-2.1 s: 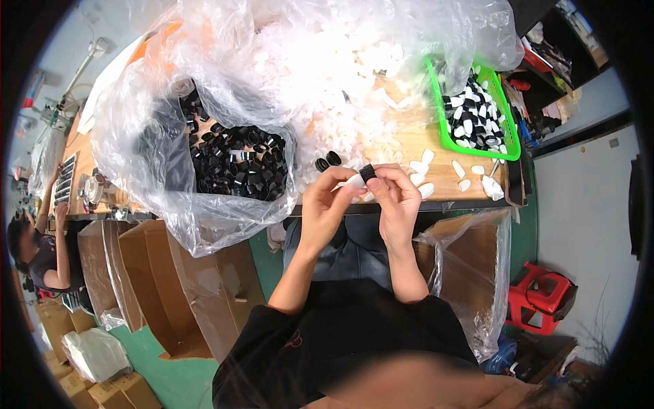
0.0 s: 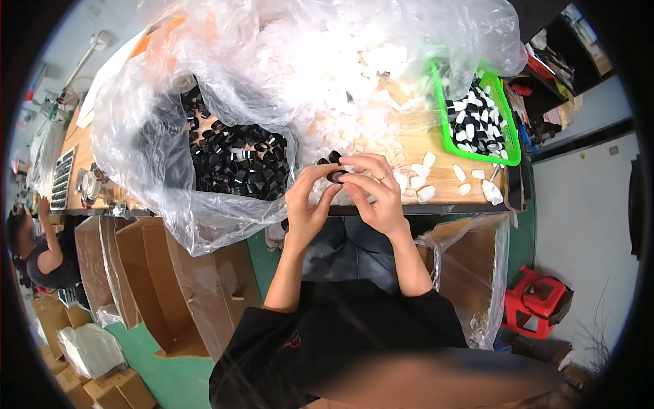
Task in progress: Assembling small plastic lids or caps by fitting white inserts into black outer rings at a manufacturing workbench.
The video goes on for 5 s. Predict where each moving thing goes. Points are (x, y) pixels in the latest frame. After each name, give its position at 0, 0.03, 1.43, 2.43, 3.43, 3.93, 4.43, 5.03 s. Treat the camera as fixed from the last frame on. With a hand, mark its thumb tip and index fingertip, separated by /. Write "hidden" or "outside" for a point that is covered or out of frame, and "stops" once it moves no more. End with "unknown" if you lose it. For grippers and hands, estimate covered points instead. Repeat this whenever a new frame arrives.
black oval ring: (336, 177) (335, 177) (353, 175) hidden hidden hidden hidden hidden
black oval ring: hidden hidden hidden (253, 169) (312, 163) (320, 165) (332, 164) (338, 164)
left hand: (340, 185)/(335, 168) (339, 185)/(334, 168) (344, 181)/(348, 170) (264, 164)/(253, 161) (314, 172)/(310, 154) (318, 173)/(317, 157) (330, 171)/(331, 157) (336, 169)/(337, 154)
right hand: (345, 183)/(344, 177) (349, 181)/(348, 175) (351, 183)/(351, 168) (392, 145)/(389, 140) (353, 153)/(343, 144) (376, 140)/(369, 135) (376, 149)/(374, 138) (379, 147)/(371, 140)

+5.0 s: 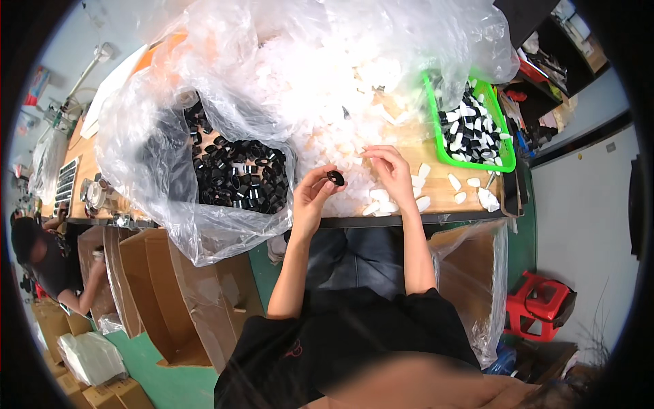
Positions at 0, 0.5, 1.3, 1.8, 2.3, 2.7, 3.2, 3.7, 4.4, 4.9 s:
black oval ring: (335, 178) (332, 180) (323, 175) (325, 175) (326, 176) (329, 185) (352, 213) (345, 193) stops
white tapered insert: hidden hidden hidden hidden hidden (348, 156) (370, 175) (360, 195) (355, 193) (342, 194)
left hand: (333, 183)/(334, 168) (330, 186)/(330, 170) (320, 182)/(320, 165) (321, 180)/(323, 164) (321, 181)/(323, 165) (327, 190)/(327, 176) (353, 218)/(353, 199) (342, 198)/(346, 180) (333, 190)/(324, 179) (332, 195)/(329, 195)
right hand: (374, 160)/(367, 154) (369, 164)/(371, 160) (377, 161)/(378, 157) (380, 160)/(381, 157) (348, 132)/(346, 127) (355, 158)/(352, 149) (375, 179)/(381, 172) (355, 198)/(362, 189) (349, 203)/(369, 188) (349, 205)/(356, 194)

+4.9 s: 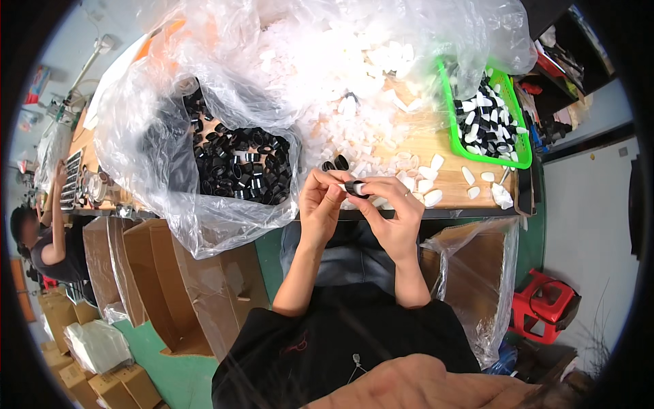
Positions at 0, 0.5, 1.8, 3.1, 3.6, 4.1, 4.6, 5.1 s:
black oval ring: hidden hidden (327, 174) (343, 180) (344, 174) (344, 178) (342, 174) (350, 178)
left hand: (337, 187)/(335, 187) (326, 179)/(335, 183) (327, 185)/(324, 167) (343, 189)/(340, 173) (343, 185)/(338, 166) (344, 185)/(342, 171) (346, 187)/(340, 169) (346, 189)/(344, 174)
right hand: (355, 199)/(363, 188) (360, 190)/(366, 180) (389, 159)/(388, 152) (362, 182)/(359, 174) (371, 170)/(371, 165) (356, 187)/(354, 179) (361, 179)/(355, 165) (353, 184)/(353, 166)

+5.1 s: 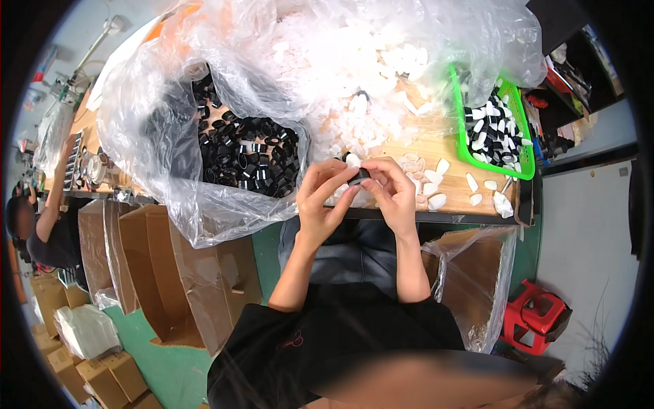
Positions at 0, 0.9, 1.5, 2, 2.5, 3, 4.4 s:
black oval ring: hidden hidden (333, 165) (332, 167) (328, 165) (327, 165) (353, 176)
left hand: (354, 186)/(353, 171) (262, 165)/(260, 156) (332, 174)/(333, 156) (326, 174)/(324, 158) (321, 172)/(319, 157) (321, 173)/(318, 158) (348, 180)/(351, 167)
right hand: (361, 182)/(362, 163) (465, 135)/(477, 117) (386, 136)/(378, 126) (379, 151)/(377, 143) (396, 146)/(394, 140) (401, 151)/(401, 148) (359, 185)/(362, 175)

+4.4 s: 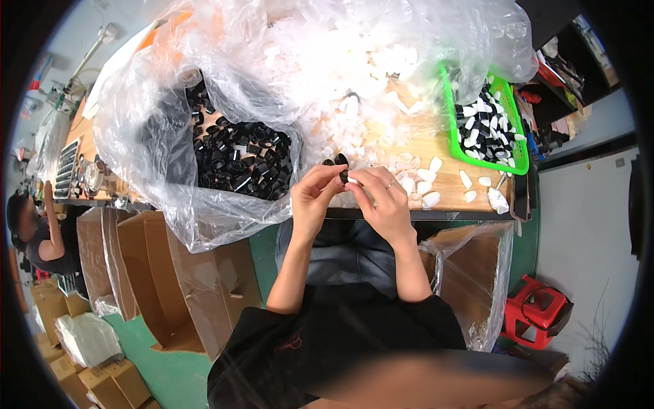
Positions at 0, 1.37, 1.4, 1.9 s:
black oval ring: (345, 177) (368, 173) (369, 172) (362, 174)
left hand: (341, 181)/(344, 168) (338, 182)/(339, 183) (338, 181)/(340, 181) (349, 182)/(348, 180)
right hand: (352, 185)/(354, 175) (367, 185)/(367, 177) stops

